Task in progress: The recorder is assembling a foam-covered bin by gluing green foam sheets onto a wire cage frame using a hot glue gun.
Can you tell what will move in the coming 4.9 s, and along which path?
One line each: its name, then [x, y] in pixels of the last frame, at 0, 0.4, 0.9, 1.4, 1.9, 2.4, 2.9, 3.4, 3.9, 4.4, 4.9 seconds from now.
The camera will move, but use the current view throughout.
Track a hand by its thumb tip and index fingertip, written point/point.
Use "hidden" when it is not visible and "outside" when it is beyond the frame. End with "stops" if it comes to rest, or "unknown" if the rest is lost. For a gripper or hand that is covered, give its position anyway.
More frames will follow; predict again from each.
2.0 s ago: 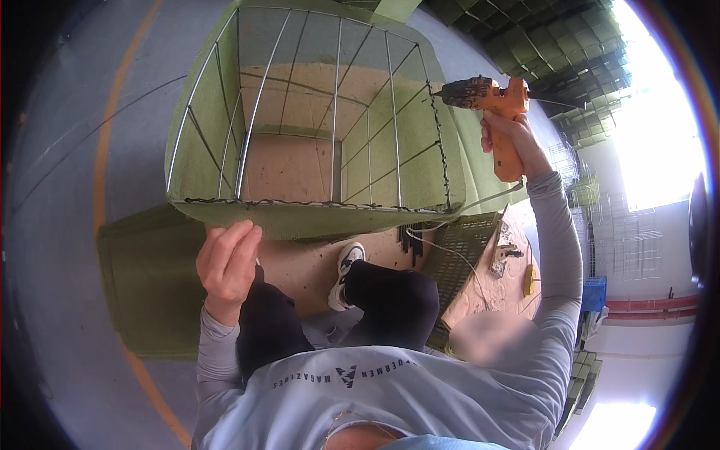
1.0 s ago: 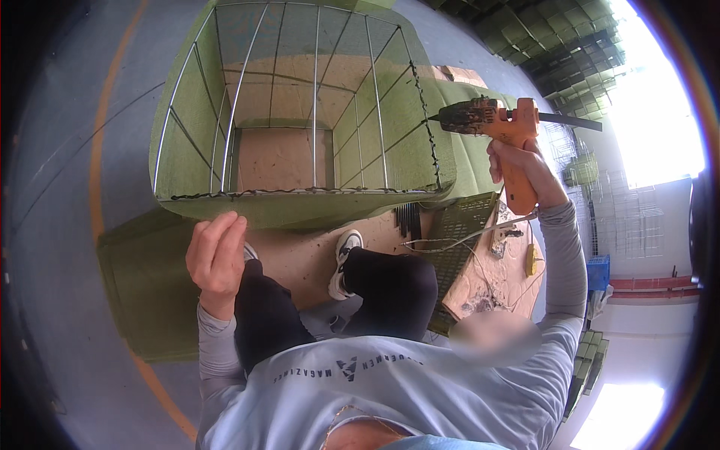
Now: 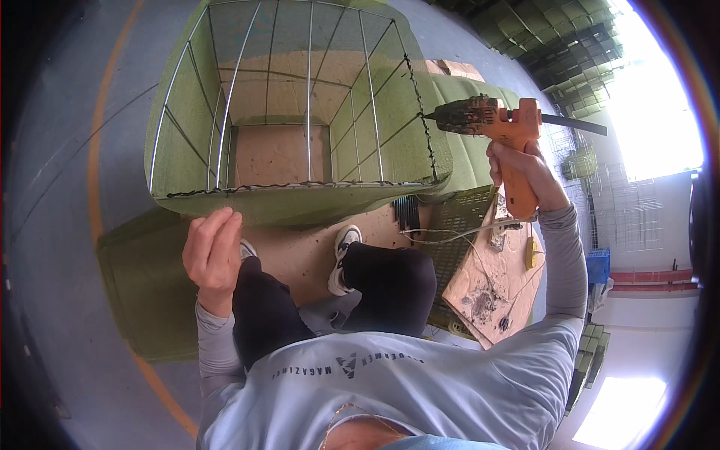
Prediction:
orange hot glue gun: [506, 126] [508, 128] [517, 156] [522, 187] [504, 185] [499, 191] [474, 186] [522, 199] [541, 285] [497, 243] [497, 250]
wire cage bin with green cover: [297, 108] [296, 108] [295, 110] [297, 120] [297, 128] [293, 129] [291, 126] [303, 124] [308, 130] [303, 129] [305, 145]
left hand: [235, 219]/[234, 214] [235, 218]/[234, 213] [234, 220]/[233, 213] [232, 226]/[230, 220] [233, 225]/[230, 219] [232, 223]/[230, 218] [235, 224]/[231, 218] [233, 218]/[231, 213] [204, 191]/[204, 184] [191, 191]/[190, 183] [189, 168]/[188, 160]
right hand: [496, 144]/[493, 140] [497, 151]/[494, 146] [510, 176]/[503, 167] [523, 213]/[511, 190] [512, 233]/[500, 210] [505, 240]/[492, 215] [480, 231]/[467, 211] [529, 239]/[508, 206] [540, 283]/[533, 273] [497, 243]/[491, 240] [463, 348]/[461, 353]

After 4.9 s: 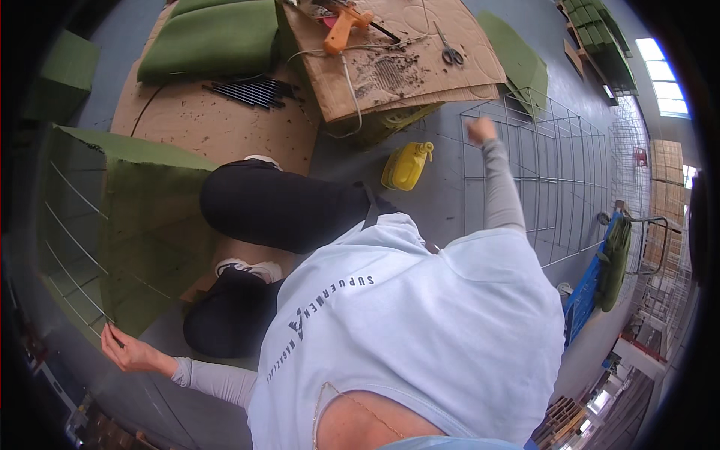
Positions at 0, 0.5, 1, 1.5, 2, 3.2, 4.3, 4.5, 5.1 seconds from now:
wire cage bin with green cover: [118, 231] [105, 238] [95, 261] [92, 300] [92, 300] [88, 272] stops
left hand: [107, 338]/[104, 337] [112, 340]/[109, 339] [125, 359]/[122, 360] [145, 256]/[76, 228] [215, 313]/[106, 252] [122, 305]/[109, 300] [121, 314]/[109, 312] [120, 312]/[111, 309] [126, 336]/[113, 341]
right hand: [447, 113]/[455, 118] [418, 137]/[414, 149] [431, 120]/[432, 123] [100, 242]/[69, 229] [89, 176]/[57, 202] [123, 283]/[108, 288] [118, 303]/[107, 305] [117, 300]/[113, 301] [116, 293]/[101, 298]

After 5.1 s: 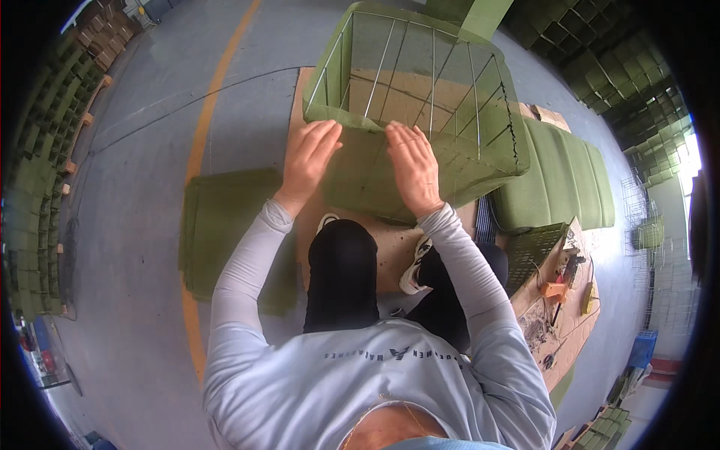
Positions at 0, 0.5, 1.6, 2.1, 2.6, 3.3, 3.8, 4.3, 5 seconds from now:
wire cage bin with green cover: [412, 112] [411, 114] [416, 117] [419, 117] [424, 119] [429, 122] [429, 123] [428, 123] [448, 114]
left hand: [334, 139]/[337, 122] [346, 132]/[347, 124] [386, 145]/[391, 132] [431, 151]/[432, 147] [451, 162]/[460, 151] [457, 161]/[461, 144] [456, 164]/[465, 147] [496, 187]/[492, 175] [496, 187]/[507, 183]
right hand: [394, 145]/[394, 125] [390, 141]/[392, 138] [449, 139]/[451, 128] [447, 153]/[444, 149] [476, 174]/[477, 159] [511, 195]/[512, 183] [505, 175]/[503, 166] [522, 182]/[525, 175] [549, 288]/[551, 288]

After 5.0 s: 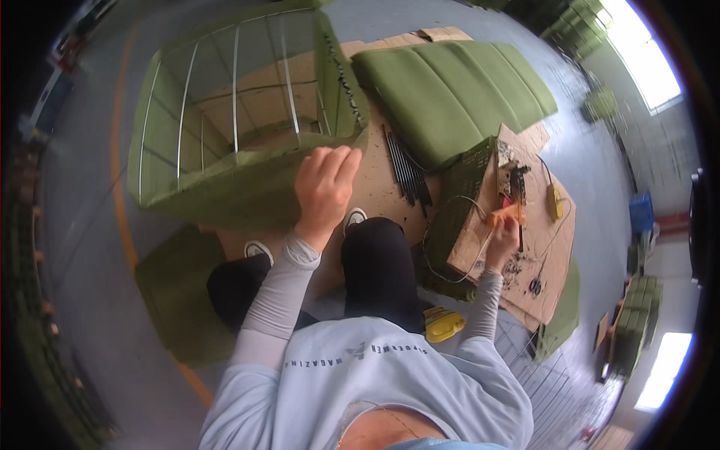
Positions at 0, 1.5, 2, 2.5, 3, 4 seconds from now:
orange hot glue gun: [512, 207] [541, 143] [434, 83] [422, 80] [413, 78] [537, 108]
left hand: [350, 158]/[357, 149] [347, 165]/[354, 155] [354, 174]/[360, 156] [356, 174]/[361, 157] unknown
right hand: [498, 217]/[501, 216] [543, 185]/[533, 143] [470, 136]/[446, 97] [463, 128]/[438, 93] [450, 118]/[435, 100] [546, 149]/[530, 128]

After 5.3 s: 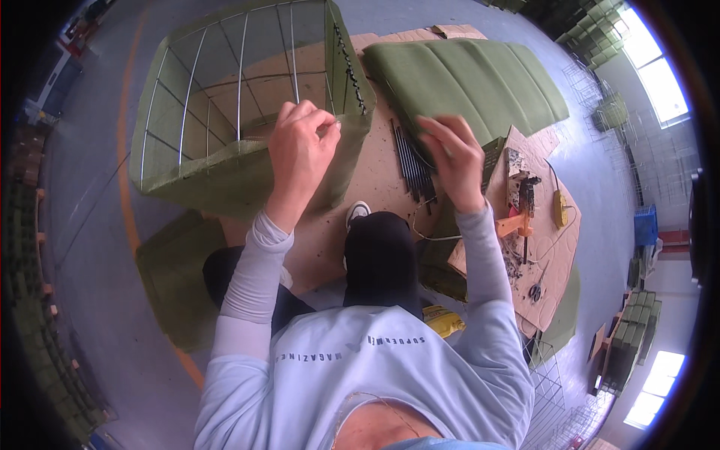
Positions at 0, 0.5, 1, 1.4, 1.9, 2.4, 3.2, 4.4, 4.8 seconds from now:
wire cage bin with green cover: [250, 110] [241, 120] stops
left hand: [333, 124]/[329, 126] [333, 123]/[328, 121] [338, 122]/[331, 119] [337, 131]/[328, 123] [349, 131]/[333, 110] [337, 124]/[332, 107] [352, 132]/[348, 128] [294, 152]/[293, 135] [300, 145]/[296, 137]
right hand: [426, 139]/[427, 124] [346, 119]/[347, 113] [345, 122]/[346, 114] [393, 133]/[392, 126] [371, 134]/[366, 123] [371, 133]/[362, 123] [370, 139]/[361, 125] [331, 146]/[324, 124] [332, 144]/[336, 138]

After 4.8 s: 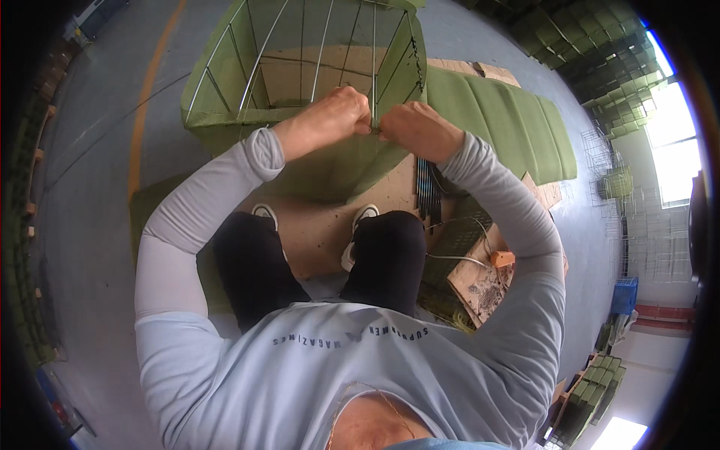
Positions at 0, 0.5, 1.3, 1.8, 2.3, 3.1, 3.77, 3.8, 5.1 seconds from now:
wire cage bin with green cover: [308, 92] [306, 91] [289, 98] [287, 107] [303, 109] [327, 86] [333, 90] [334, 90] [342, 77]
left hand: [357, 132]/[356, 124] [340, 130]/[344, 120] [282, 134]/[280, 122] [330, 182]/[339, 165] [256, 92]/[257, 60] [321, 183]/[320, 177] [340, 166]/[343, 153] [340, 165]/[343, 154] [379, 134]/[377, 133]
right hand: [388, 141]/[393, 137] [364, 136]/[361, 128] [404, 156]/[391, 136] [388, 163]/[374, 150] [374, 174]/[369, 166] [342, 171]/[344, 156] [373, 145]/[370, 127] [374, 146]/[369, 129] [409, 97]/[415, 104]

